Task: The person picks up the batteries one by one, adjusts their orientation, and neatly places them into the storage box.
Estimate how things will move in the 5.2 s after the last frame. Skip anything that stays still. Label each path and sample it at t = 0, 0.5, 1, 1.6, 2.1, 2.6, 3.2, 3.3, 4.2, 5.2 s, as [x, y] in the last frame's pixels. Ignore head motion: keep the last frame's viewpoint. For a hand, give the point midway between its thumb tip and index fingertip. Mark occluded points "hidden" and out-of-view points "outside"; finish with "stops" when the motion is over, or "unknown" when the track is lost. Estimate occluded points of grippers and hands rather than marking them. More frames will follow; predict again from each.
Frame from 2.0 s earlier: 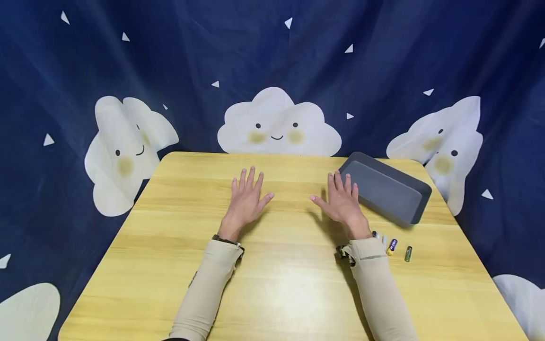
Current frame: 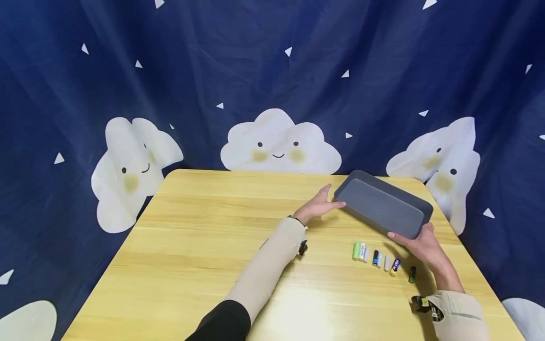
dark gray rectangular tray: [383, 205] [380, 206] [373, 206] [355, 201] [338, 200] [320, 200] [300, 202] [297, 203] [284, 205] [285, 207]
left hand: [337, 193] [342, 198] [340, 201] [325, 198] [308, 197] [288, 200] [269, 206] [266, 207] [250, 209] [252, 211]
right hand: [410, 227] [412, 228] [404, 227] [381, 221] [365, 217] [347, 214] [326, 213] [323, 213] [311, 214] [313, 216]

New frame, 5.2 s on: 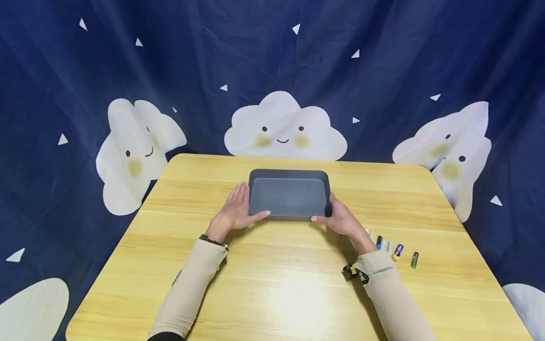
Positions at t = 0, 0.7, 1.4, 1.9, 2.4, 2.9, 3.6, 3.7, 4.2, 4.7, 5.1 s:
lime green battery: [359, 237] [359, 237] [359, 237] [359, 237] [359, 237] [359, 235] [359, 235] [359, 234] [357, 225] [346, 212] [331, 204]
right hand: [318, 204] [318, 204] [319, 204] [346, 202] [355, 223] [357, 239] [357, 239] [357, 239] [355, 227] [345, 215] [329, 206]

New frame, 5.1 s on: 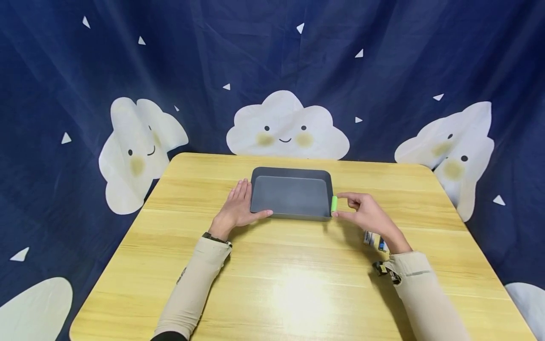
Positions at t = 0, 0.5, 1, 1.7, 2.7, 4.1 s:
lime green battery: [334, 204] [315, 196] [297, 191] [279, 188] [264, 193] [255, 194]
right hand: [333, 206] [313, 199] [294, 192] [276, 190] [261, 194] [252, 195]

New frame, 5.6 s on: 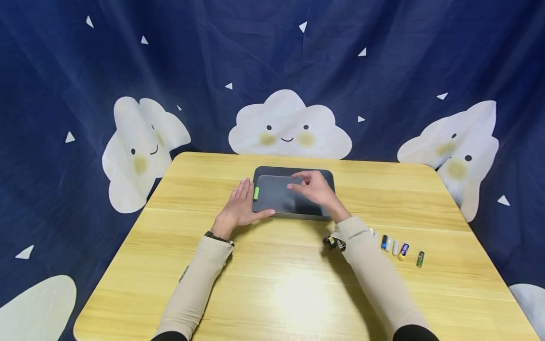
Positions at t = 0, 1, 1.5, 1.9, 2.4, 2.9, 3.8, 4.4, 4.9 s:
white labeled battery: [371, 232] [371, 232] [371, 232] [371, 232] [369, 235] [368, 235] [358, 223] [346, 211] [334, 204]
right hand: [288, 182] [347, 198] [363, 219] [367, 235] [367, 240] [367, 242] [356, 225] [346, 213] [332, 206]

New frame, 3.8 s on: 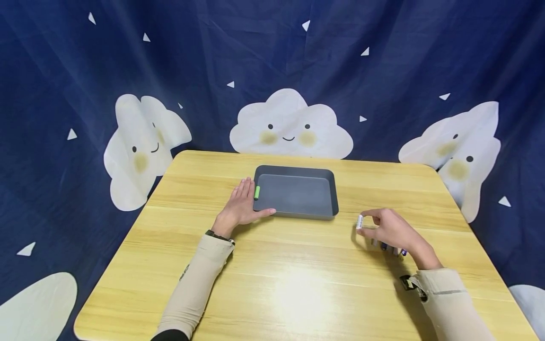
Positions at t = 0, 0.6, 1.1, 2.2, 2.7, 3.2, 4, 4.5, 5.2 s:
white labeled battery: [359, 223] [348, 211] [335, 203] [303, 194] [289, 188] [278, 190] [267, 193] [264, 197] [261, 193]
right hand: [357, 225] [347, 212] [334, 205] [302, 195] [287, 189] [276, 192] [264, 195] stops

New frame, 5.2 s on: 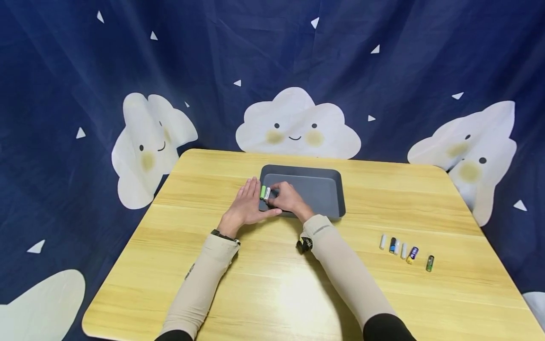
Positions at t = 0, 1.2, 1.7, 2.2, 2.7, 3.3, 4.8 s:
right hand: [265, 196] [267, 193] [293, 186] [327, 191] [368, 205] [380, 237] [380, 251]

